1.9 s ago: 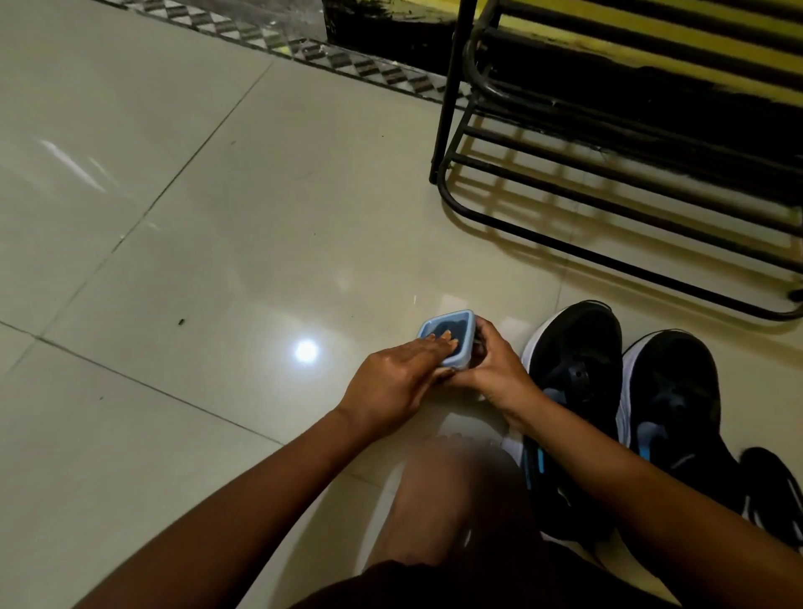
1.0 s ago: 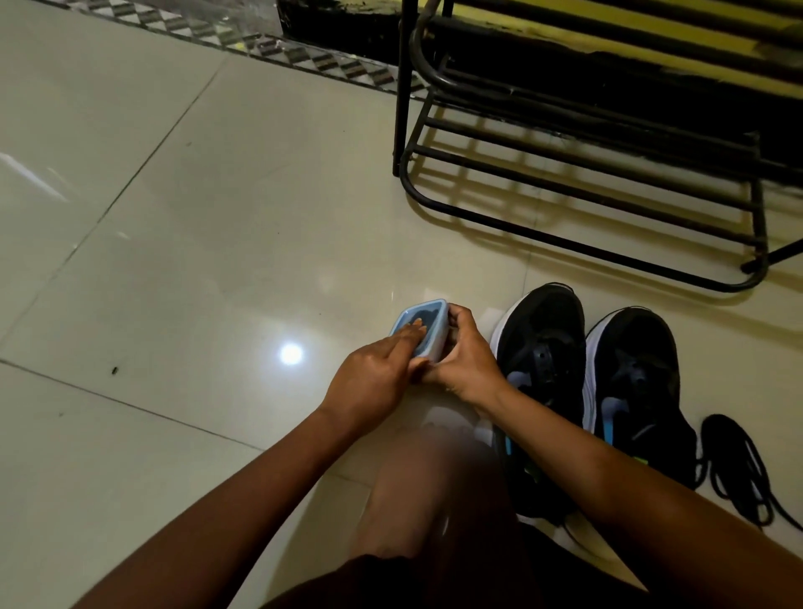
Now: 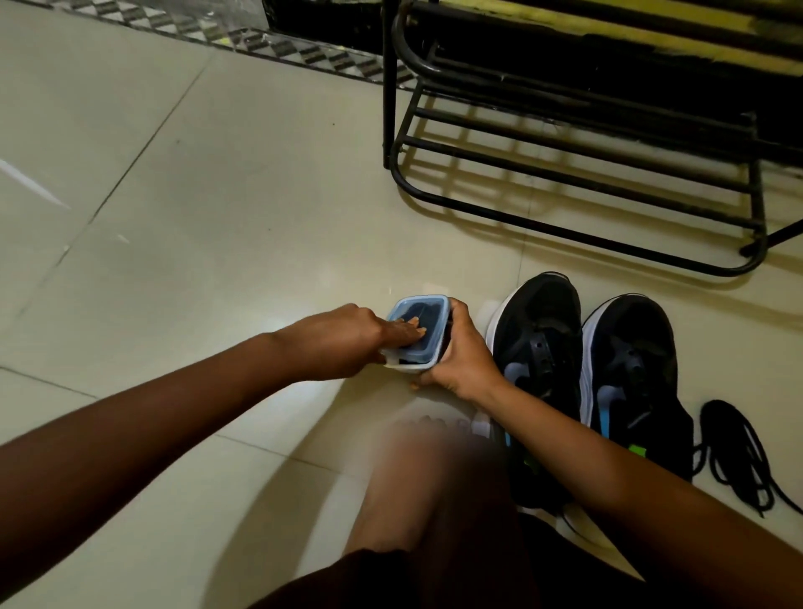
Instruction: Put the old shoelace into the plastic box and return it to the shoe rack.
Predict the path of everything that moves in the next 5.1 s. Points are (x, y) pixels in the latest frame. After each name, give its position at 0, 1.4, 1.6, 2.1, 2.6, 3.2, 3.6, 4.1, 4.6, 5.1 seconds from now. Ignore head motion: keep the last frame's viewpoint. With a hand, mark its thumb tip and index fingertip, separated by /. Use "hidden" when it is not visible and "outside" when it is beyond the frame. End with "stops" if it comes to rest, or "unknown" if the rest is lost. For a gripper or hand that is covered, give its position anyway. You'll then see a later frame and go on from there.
white plastic box: (423, 342) (453, 303) (466, 304) (486, 305) (542, 301) (558, 324) (665, 339) (725, 375) (741, 392) (745, 392)
translucent blue lid: (417, 329) (298, 324) stops
tangled black shoelace: hidden (453, 292) (464, 294) (441, 280) (400, 317) (411, 326) (395, 339) stops
folded black shoelace: (735, 455) (735, 455) (735, 455) (735, 455) (735, 455) (735, 455) (735, 455) (735, 455) (713, 432) (789, 426)
left hand: (385, 345)/(428, 313) (454, 305)/(437, 263) (469, 301)/(455, 266) (455, 273)/(444, 254) (400, 333)/(390, 320) (432, 360)/(424, 295) (635, 322)/(650, 273) (709, 369)/(720, 315) (727, 383)/(730, 330) (732, 382)/(729, 323)
right hand: (400, 384)/(433, 304) (423, 336)/(474, 261) (426, 343)/(485, 262) (434, 355)/(503, 268) (498, 358)/(573, 262) (514, 378)/(588, 284) (617, 396)/(688, 294) (745, 433)/(792, 415) (705, 466)/(702, 430) (773, 452)/outside

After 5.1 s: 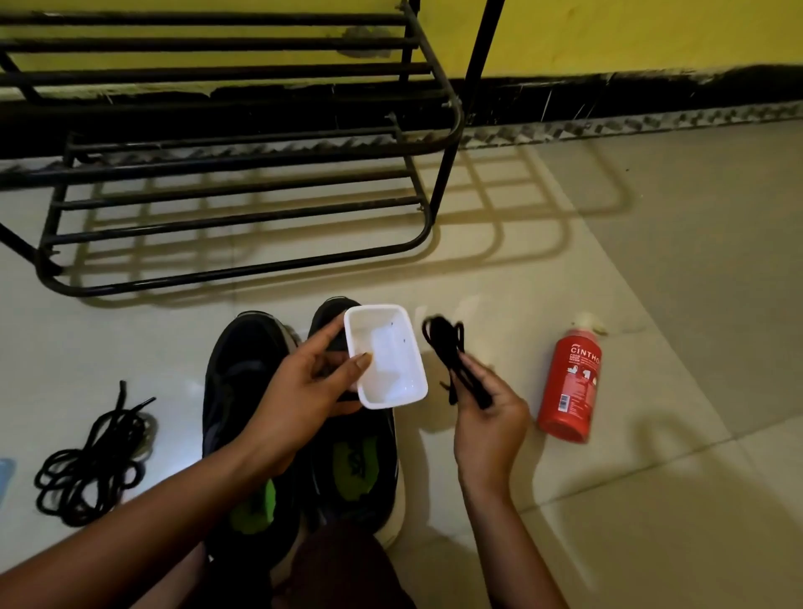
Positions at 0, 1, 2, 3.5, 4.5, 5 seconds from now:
white plastic box: (385, 357) (321, 402) (330, 409) (328, 402) (148, 378) (115, 415)
translucent blue lid: (4, 475) (4, 475) (4, 475) (4, 475) (4, 475) outside
folded black shoelace: (454, 359) (321, 406) (326, 412) (322, 402) (137, 378) (99, 417)
left hand: (364, 356)/(354, 303) (309, 365)/(317, 354) (319, 389)/(300, 364) (311, 388)/(319, 351) (128, 374)/(117, 331) outside
right hand: (457, 385)/(463, 347) (325, 438)/(317, 403) (354, 416)/(367, 416) (347, 415)/(344, 406) (184, 385)/(179, 347) (123, 437)/(126, 399)

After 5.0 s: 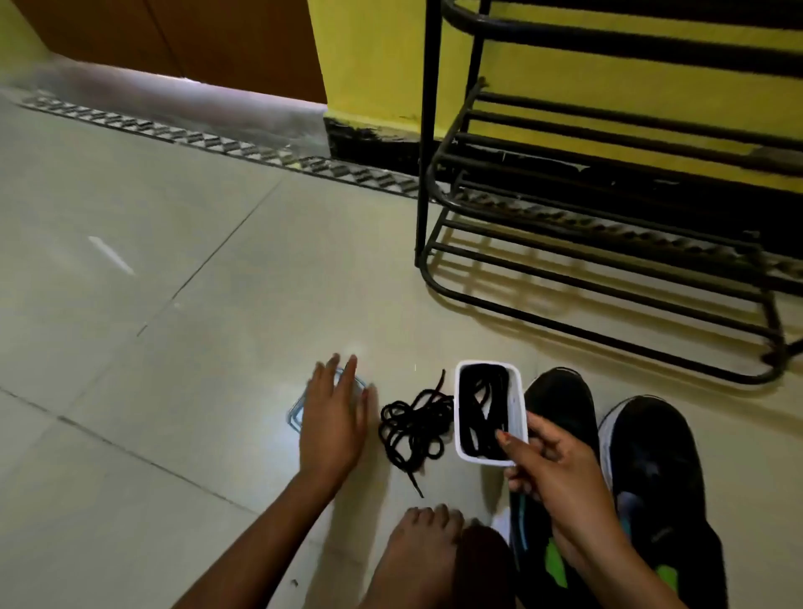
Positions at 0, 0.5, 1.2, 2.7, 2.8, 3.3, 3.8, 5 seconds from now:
white plastic box: (491, 413) (481, 412) (486, 411) (551, 469) (548, 479) (554, 506) (565, 521) (572, 480)
translucent blue lid: (314, 404) (356, 344) (484, 400) (544, 464) (541, 475) (547, 502) (560, 518) (570, 475)
folded black shoelace: (484, 409) (477, 410) (488, 396) (548, 461) (544, 470) (551, 494) (559, 521) (566, 477)
left hand: (364, 386)/(352, 359) (346, 323)/(361, 312) (465, 377)/(458, 329) (552, 422)/(543, 426) (555, 445)/(546, 457) (571, 453)/(563, 462) (552, 426)/(542, 444) (572, 442)/(554, 419)
right hand: (495, 436)/(498, 404) (490, 434)/(498, 403) (492, 440)/(500, 402) (599, 411)/(561, 403) (591, 406)/(544, 422) (588, 400)/(561, 453) (572, 407)/(538, 435) (602, 410)/(579, 440)

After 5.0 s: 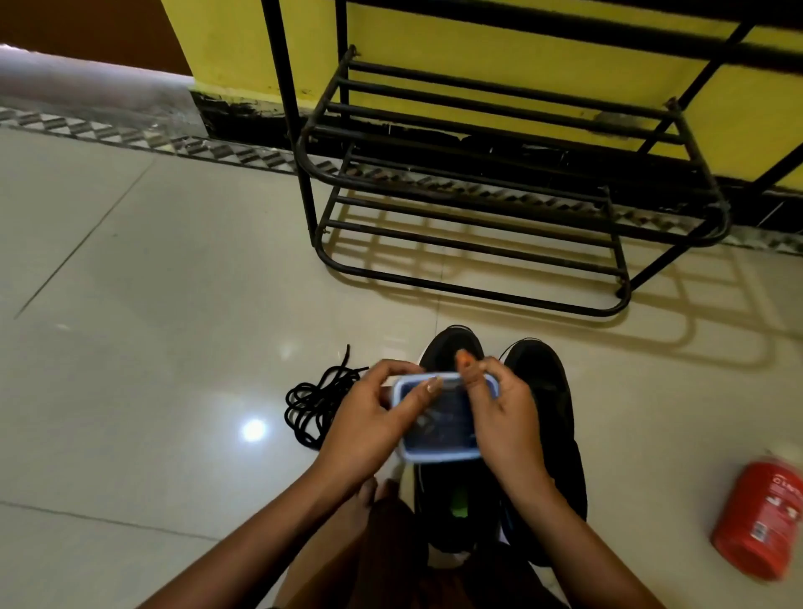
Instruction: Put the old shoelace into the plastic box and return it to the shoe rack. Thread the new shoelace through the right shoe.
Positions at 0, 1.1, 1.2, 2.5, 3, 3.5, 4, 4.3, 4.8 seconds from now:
white plastic box: (444, 421) (604, 148) stops
translucent blue lid: (444, 417) (602, 141) (600, 145) (606, 137) stops
tangled black shoelace: (320, 404) (320, 404) (320, 404) (320, 404) (320, 404) (328, 403) (352, 381) (367, 372) (369, 286)
folded black shoelace: (443, 419) (605, 138) (602, 143) hidden hidden hidden hidden hidden hidden
left hand: (442, 387)/(432, 370) (624, 171)/(611, 153) (618, 179)/(612, 156) (415, 251)/(420, 253) (331, 352)/(327, 348) (321, 362)/(317, 364) (381, 279)/(390, 281) (363, 258)/(373, 265) (198, 289)/(216, 287)
right hand: (465, 354)/(456, 385) (627, 164)/(616, 167) (618, 166)/(609, 171) (494, 223)/(498, 248) (376, 331)/(381, 336) (380, 344)/(378, 346) (393, 326)/(379, 327) (404, 302)/(388, 315) (516, 295)/(509, 319)

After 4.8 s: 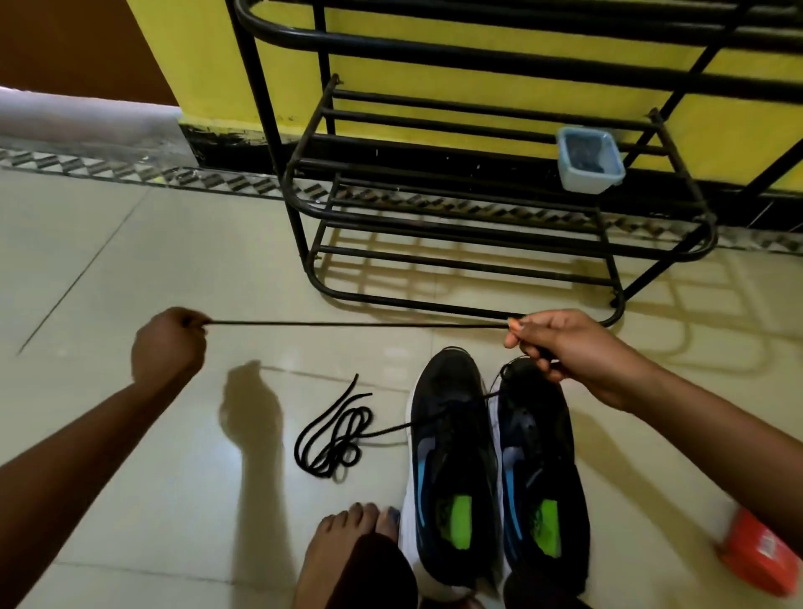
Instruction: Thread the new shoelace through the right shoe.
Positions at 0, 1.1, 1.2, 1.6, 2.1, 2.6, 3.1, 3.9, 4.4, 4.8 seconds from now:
tangled black shoelace: (358, 324) (452, 348) (455, 344) (505, 358) (533, 334) (532, 367) (543, 379) (550, 408) (556, 412) (556, 431)
left hand: (191, 326)/(209, 322) (355, 352)/(354, 363) (339, 355)/(339, 364) (506, 394)/(506, 360) (472, 320)/(479, 320) (424, 332)/(430, 340) (515, 373)/(516, 375) (469, 382)/(469, 388) (514, 399)/(509, 402) (520, 415)/(515, 417)
right hand: (506, 321)/(500, 346) (552, 339)/(552, 368) (566, 331)/(564, 358) (503, 364)/(515, 393) (569, 339)/(565, 367) (619, 389)/(623, 407) (576, 396)/(577, 378) (635, 429)/(662, 408) (600, 417)/(607, 414) (555, 437)/(563, 389)

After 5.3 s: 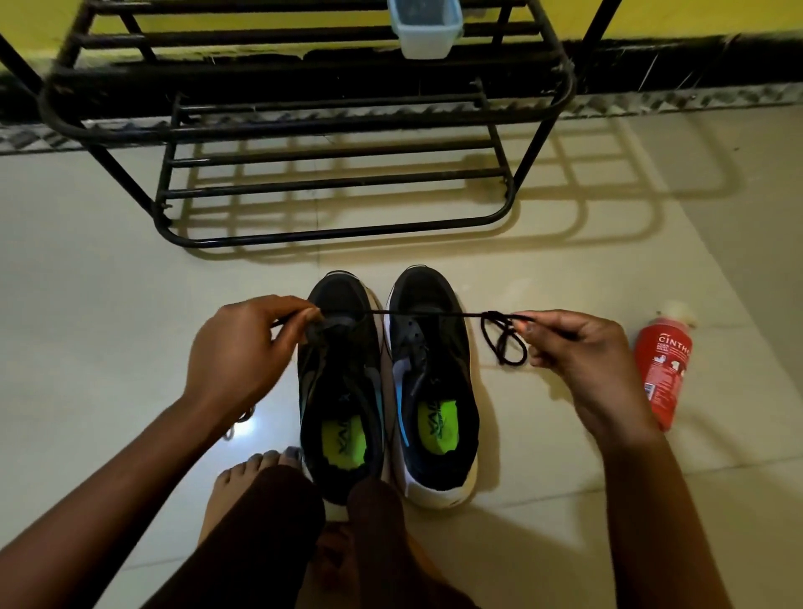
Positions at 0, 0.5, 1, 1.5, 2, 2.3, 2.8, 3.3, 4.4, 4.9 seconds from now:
tangled black shoelace: (408, 314) (384, 292) (402, 305) (424, 321) (258, 349) (257, 357) (257, 358) stops
left hand: (311, 304)/(322, 309) (293, 322)/(293, 268) (370, 314)/(385, 329) (412, 321)/(427, 271) (434, 316)/(438, 314) (429, 324)/(436, 320) (438, 312)/(440, 313) (433, 316)/(438, 322) (437, 322)/(439, 311) (433, 322)/(421, 315)
right hand: (513, 326)/(512, 313) (406, 296)/(394, 279) (452, 309)/(470, 299) (448, 322)/(463, 306) (427, 354)/(444, 312) (434, 370)/(446, 303) (453, 335)/(443, 312) (461, 335)/(442, 297) (440, 322)/(447, 327) (444, 319)/(442, 322)

